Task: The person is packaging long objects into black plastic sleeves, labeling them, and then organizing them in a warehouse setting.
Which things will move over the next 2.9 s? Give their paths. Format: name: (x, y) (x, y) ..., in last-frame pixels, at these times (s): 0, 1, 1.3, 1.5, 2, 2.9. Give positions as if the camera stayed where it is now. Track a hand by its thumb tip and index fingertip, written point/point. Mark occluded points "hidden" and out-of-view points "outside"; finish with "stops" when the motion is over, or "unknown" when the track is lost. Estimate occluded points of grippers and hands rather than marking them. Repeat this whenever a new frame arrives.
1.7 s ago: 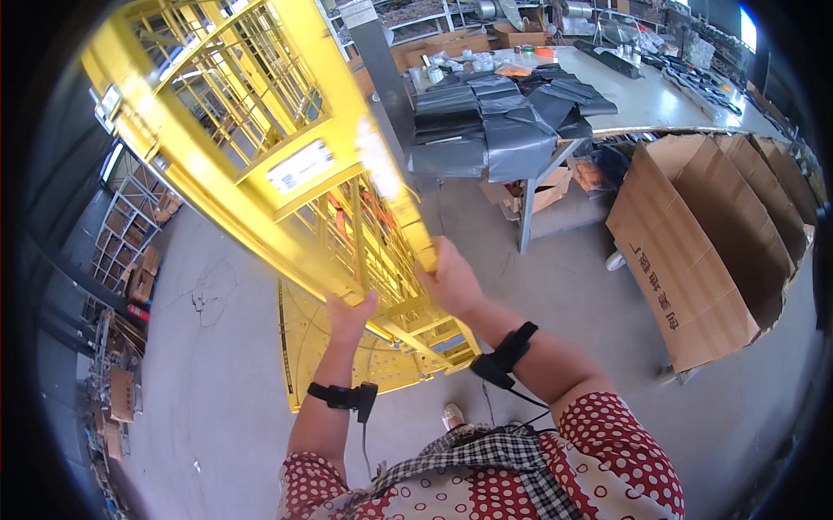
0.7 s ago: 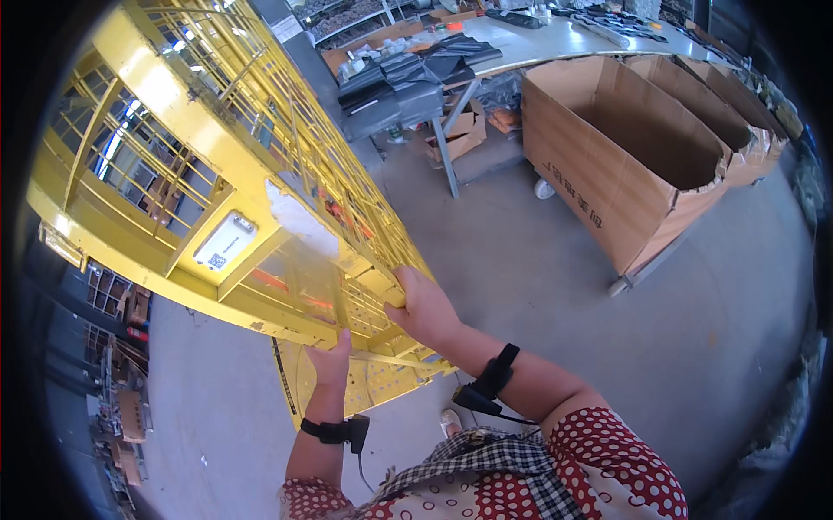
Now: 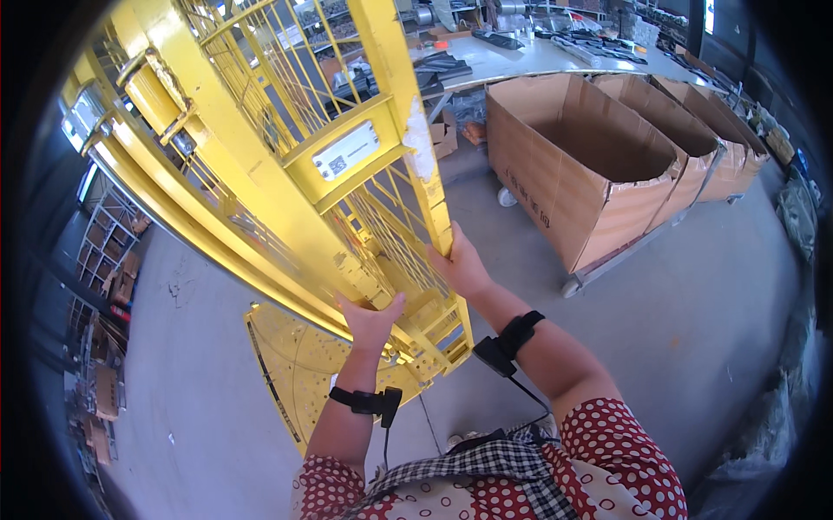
yellow wire cage cart: (319, 208) (395, 211) (407, 211) (412, 217) (401, 222) (400, 234)
left hand: (399, 297)/(348, 273) (514, 199)/(474, 171) (529, 282)/(508, 260) (502, 355)/(488, 345) unknown
right hand: (428, 246)/(438, 236) (494, 154)/(506, 126) (499, 120)/(507, 107) (498, 98)/(507, 90) (487, 73)/(497, 62) (546, 394)/(550, 389)

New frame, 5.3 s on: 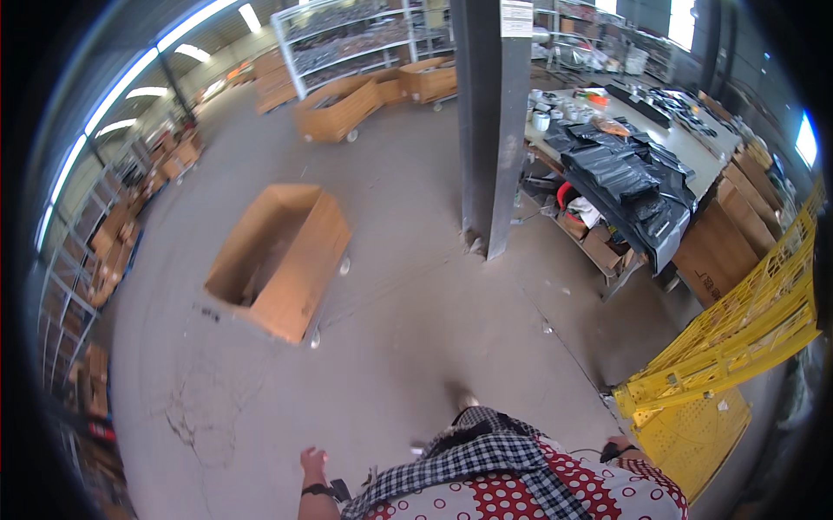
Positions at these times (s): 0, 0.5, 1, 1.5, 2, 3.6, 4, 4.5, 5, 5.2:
long black plastic package: (638, 104) (638, 104) (638, 104) (638, 104) (638, 104) (638, 104) (638, 104) (673, 125) hidden hidden
left hand: (318, 451)/(310, 446) (316, 375)/(316, 373) (347, 186)/(347, 185) (387, 155)/(388, 156) (468, 94)/(470, 94) (589, 119)/(593, 123) (625, 125)/(623, 134) (658, 152)/(657, 157) (687, 168)/(696, 170) (690, 172)/(699, 169)
right hand: (591, 458)/(591, 460) (492, 261)/(492, 262) (473, 183)/(477, 189) (477, 110)/(478, 114) (525, 126)/(530, 131) (573, 119)/(576, 123) (608, 123)/(608, 130) (623, 139)/(623, 145) (623, 146)/(628, 149) (621, 146)/(627, 150)

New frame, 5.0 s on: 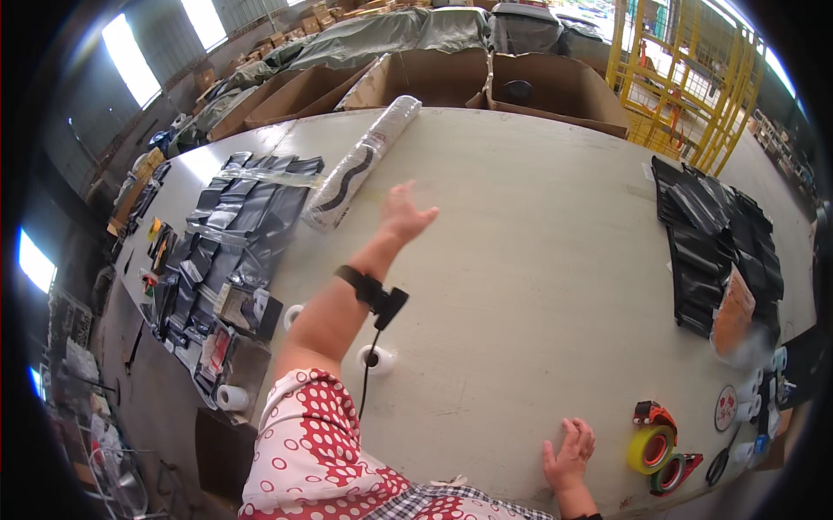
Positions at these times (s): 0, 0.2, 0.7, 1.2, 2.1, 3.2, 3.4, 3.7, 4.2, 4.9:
rolled mat in clear wrap: (364, 161) (373, 156) (402, 168) (469, 225) (469, 338) (497, 333) (489, 354) (492, 355) (494, 356) (462, 373)
white shipping label: hidden hidden (333, 223) (343, 220) (372, 425) stops
black and white product sticker: hidden hidden hidden hidden hidden hidden hidden hidden (214, 370) (310, 407)
left hand: (435, 212)/(409, 181) (350, 216)/(317, 187) (409, 246)/(389, 226) (339, 231)/(324, 226) (370, 443)/(365, 429) (212, 382)/(206, 370) (214, 374)/(209, 365) (220, 375)/(213, 369) (217, 376)/(212, 373) (290, 418)/(290, 416)
right hand: (547, 447)/(563, 425) (552, 449)/(574, 425) (556, 449)/(575, 424) (489, 328)/(518, 281) (432, 409)/(420, 354) (499, 419)/(541, 391) (480, 442)/(523, 417) (481, 442)/(523, 417) (483, 441)/(525, 417) (336, 457)/(339, 426)

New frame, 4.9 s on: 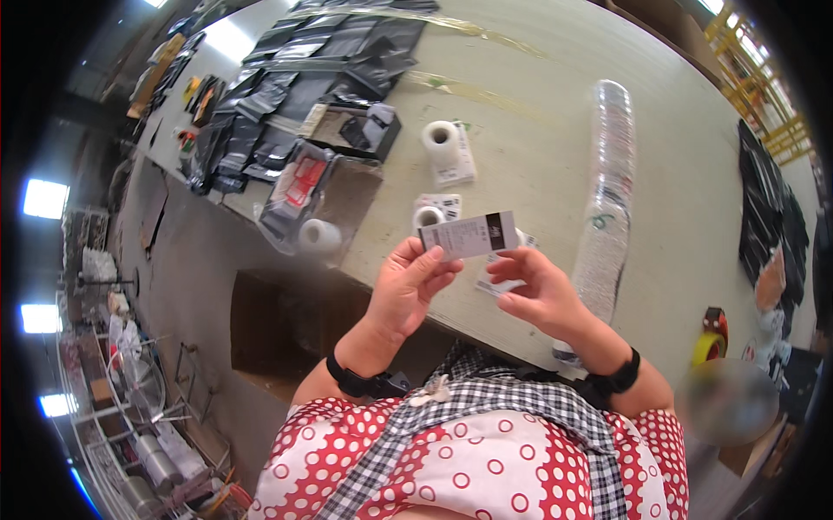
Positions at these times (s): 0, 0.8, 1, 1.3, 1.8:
black and white product sticker: (469, 235) (584, 298) (569, 293) (567, 291) (558, 288)
left hand: (436, 250)/(435, 248) (544, 315)/(542, 314) (552, 315)/(552, 316) stops
right hand: (500, 298)/(497, 260) (594, 299)/(616, 274) (567, 327)/(573, 312) (568, 324)/(567, 314) (566, 322)/(565, 308)

